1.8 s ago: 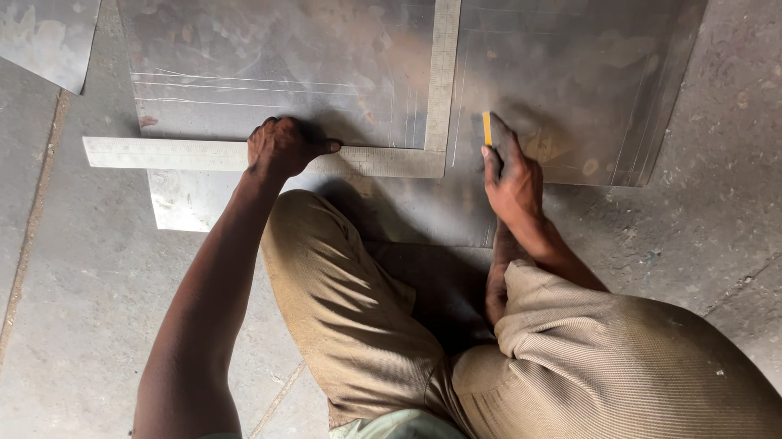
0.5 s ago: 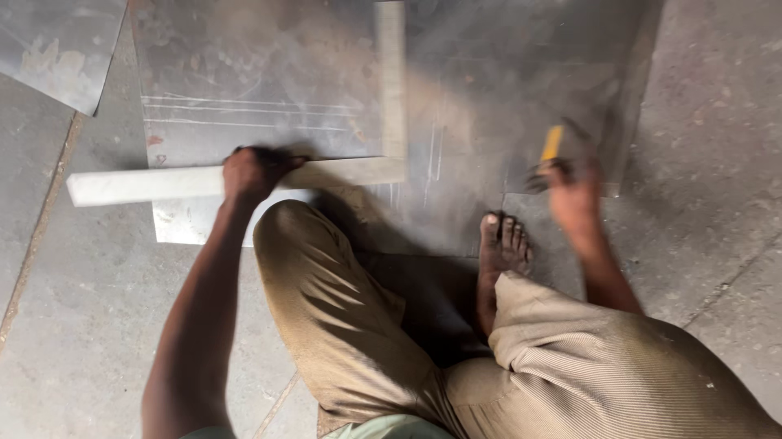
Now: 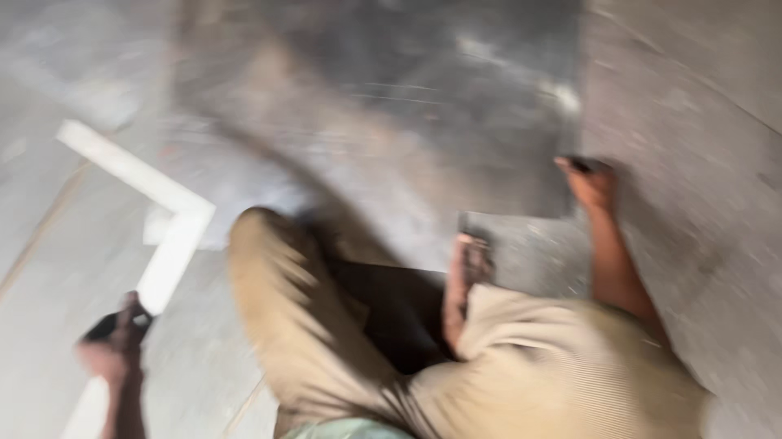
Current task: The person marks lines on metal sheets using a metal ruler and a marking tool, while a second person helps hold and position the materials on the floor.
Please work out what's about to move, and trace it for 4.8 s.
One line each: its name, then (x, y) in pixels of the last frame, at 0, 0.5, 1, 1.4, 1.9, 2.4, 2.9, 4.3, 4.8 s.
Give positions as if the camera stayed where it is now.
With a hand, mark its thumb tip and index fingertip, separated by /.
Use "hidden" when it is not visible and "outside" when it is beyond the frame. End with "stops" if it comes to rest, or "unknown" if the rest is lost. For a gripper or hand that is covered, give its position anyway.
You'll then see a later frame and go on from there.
L-shaped metal ruler: (159, 278) (147, 350) (214, 221) (342, 201) (372, 242) (254, 226) stops
large dark notched metal sheet: (379, 98) (334, 62) (292, 106) stops
yellow marking tool: (472, 170) (440, 164) (409, 159) (506, 198) (406, 202) (305, 206) (305, 215) (288, 207) (302, 197)
left hand: (137, 299)/(140, 317) (126, 366)/(145, 386) (204, 252)/(171, 253) (287, 235)/(272, 231) (320, 256)/(314, 252) (217, 255)/(204, 255) stops
right hand: (561, 165)/(582, 178) (461, 168)/(484, 186) (403, 170)/(401, 156) (484, 198)/(501, 192) (420, 244)/(413, 222) (308, 205)/(293, 184) (310, 219)/(299, 212) (294, 208)/(289, 204) (301, 202)/(297, 196)

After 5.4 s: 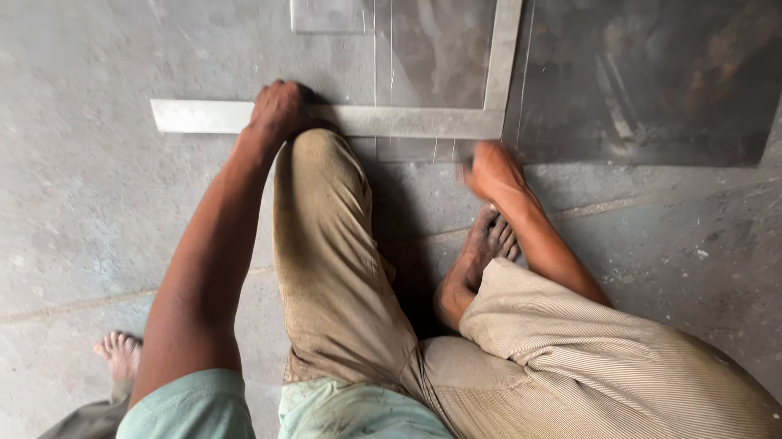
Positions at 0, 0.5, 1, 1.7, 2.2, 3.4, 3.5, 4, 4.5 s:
L-shaped metal ruler: (384, 121) (345, 128) (346, 130) (342, 134) (346, 139) (337, 129) (335, 136) (335, 141) (337, 145)
yellow marking tool: (498, 154) (520, 158) (465, 142) (488, 137) (446, 178) (424, 181) (428, 189) (467, 121) (450, 156)
left hand: (325, 118)/(315, 104) (287, 127)/(269, 132) (286, 130)/(278, 125) (277, 137)/(261, 134) (281, 137)/(261, 137) (274, 137)/(248, 139) (271, 137)/(250, 137) (272, 135)/(261, 135) (272, 135)/(263, 132)
right hand: (462, 176)/(475, 168) (524, 162)/(524, 148) (463, 152)/(466, 128) (488, 155)/(496, 141) (446, 185)/(448, 153) (434, 186)/(430, 167) (434, 193)/(427, 182) (470, 136)/(476, 115) (453, 169)/(453, 146)

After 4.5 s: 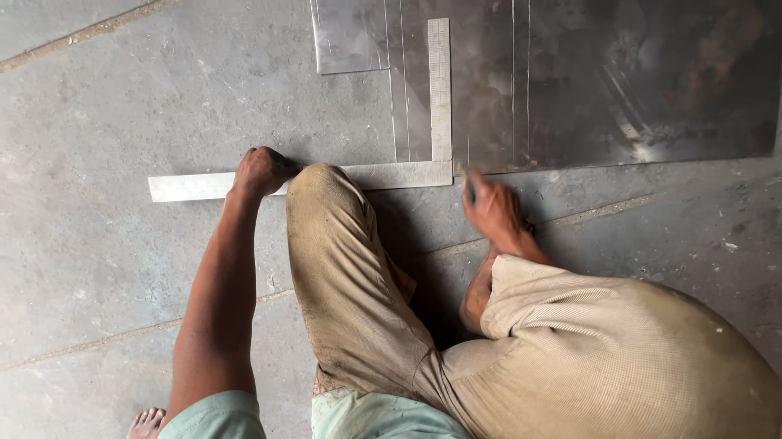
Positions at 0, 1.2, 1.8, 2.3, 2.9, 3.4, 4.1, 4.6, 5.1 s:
L-shaped metal ruler: (357, 177) (252, 162) (250, 156) stops
large dark notched metal sheet: (556, 61) (592, 23) outside (775, 44) outside stops
small square metal sheet: hidden hidden hidden outside outside outside outside (526, 52) (519, 46)
yellow marking tool: (464, 174) hidden hidden outside hidden hidden hidden (595, 250) (649, 139)
left hand: (301, 168)/(293, 166) (254, 187)/(238, 201) (462, 118)/(462, 140) (526, 172)/(530, 172) outside outside (287, 79)/(291, 82) (407, 139)/(399, 134) (437, 157)/(429, 157)
right hand: (468, 186)/(466, 165) (458, 169)/(457, 176) (695, 187)/(705, 190) outside (483, 219)/(501, 210) (465, 232)/(480, 220) (440, 233)/(453, 218) (546, 228)/(561, 221) (629, 143)/(654, 130)

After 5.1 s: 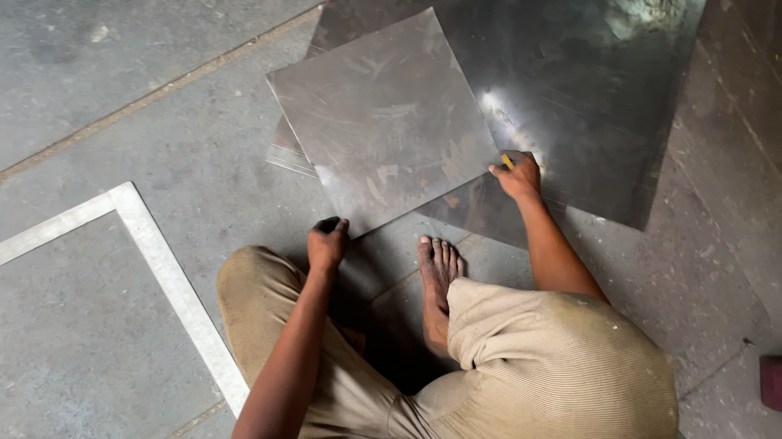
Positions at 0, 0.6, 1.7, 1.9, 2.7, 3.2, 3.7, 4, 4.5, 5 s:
L-shaped metal ruler: (161, 263) (161, 263) (161, 263) (161, 263) (161, 263) (161, 263) (180, 271) (164, 267) (153, 170) (225, 167)
small square metal sheet: (381, 119) (383, 133) (402, 156) (384, 150) (361, 132) (362, 140) (362, 130) (360, 134) (394, 157) (394, 153)
yellow marking tool: (507, 162) (524, 175) (571, 190) (556, 203) (496, 193) (469, 188) (483, 201) (492, 209) (505, 221) (505, 231)
left hand: (346, 220)/(341, 222) (309, 211)/(309, 207) (304, 216)/(299, 208) (284, 186)/(286, 179) (310, 212)/(300, 216) (240, 387)/(216, 400) (259, 378)/(220, 389) (238, 369)/(220, 381) (237, 355)/(217, 359) (262, 330)/(243, 323)
right hand: (494, 169)/(508, 155) (504, 186)/(511, 180) (546, 193)/(549, 190) (528, 200)/(537, 207) (510, 216)/(515, 212) (458, 194)/(464, 188) (461, 194)/(467, 188) (461, 203)/(465, 196) (495, 224)/(502, 216) (514, 222)/(516, 221)

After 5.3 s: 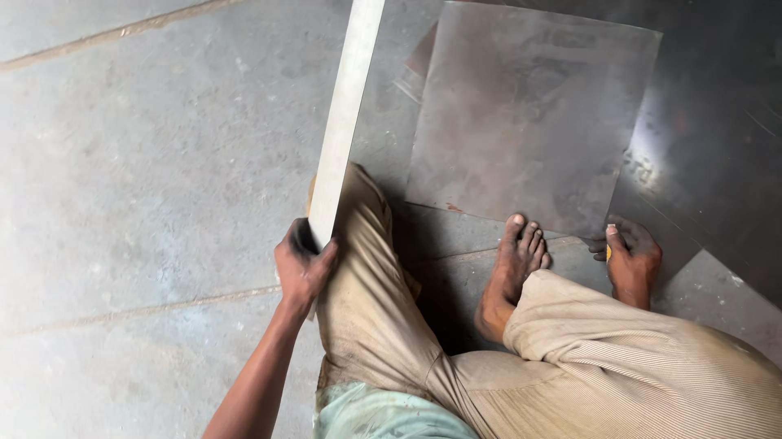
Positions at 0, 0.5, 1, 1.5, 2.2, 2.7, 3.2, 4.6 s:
L-shaped metal ruler: (352, 73) (308, 65) (310, 58) (312, 59) (311, 85) (308, 92) (311, 74) (297, 115)
small square metal sheet: (532, 116) (532, 116) (532, 116) (532, 116) (532, 116) (530, 110) (699, 73) (502, 97)
yellow marking tool: (608, 252) (627, 242) (621, 249) (613, 247) (609, 237) (617, 231) hidden hidden
left hand: (334, 241)/(319, 228) (327, 230)/(311, 227) (328, 229)/(311, 228) (328, 229)/(311, 228) (328, 230)/(313, 225) (329, 228)/(314, 225) (330, 229)/(314, 226) (297, 224)/(278, 250)
right hand: (610, 228)/(609, 223) (615, 238)/(622, 232) (600, 246)/(615, 234) (590, 245)/(608, 231) (590, 234)/(605, 224) (594, 222)/(610, 223) (740, 155)/(772, 147) (580, 219)/(595, 215)

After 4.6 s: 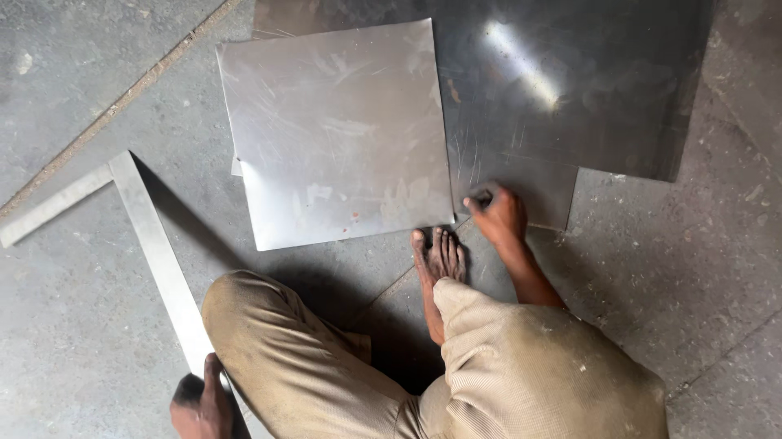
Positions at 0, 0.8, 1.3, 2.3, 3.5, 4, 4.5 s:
L-shaped metal ruler: (159, 254) (166, 254) (166, 254) (166, 254) (178, 249) (159, 264) (225, 197)
small square metal sheet: (338, 134) (339, 129) (333, 135) (336, 139) (352, 144) stops
left hand: (216, 354)/(212, 388) (339, 218)/(346, 233) (323, 223)/(332, 239) (326, 227)/(335, 236) (243, 352)/(224, 358) (224, 359)/(212, 377) (235, 370)/(209, 367)
right hand: (466, 201)/(476, 191) (453, 151)/(460, 155) (454, 157)/(453, 161) (453, 160)/(448, 166) (477, 227)/(479, 222) (484, 201)/(487, 195) (524, 176)/(535, 163)

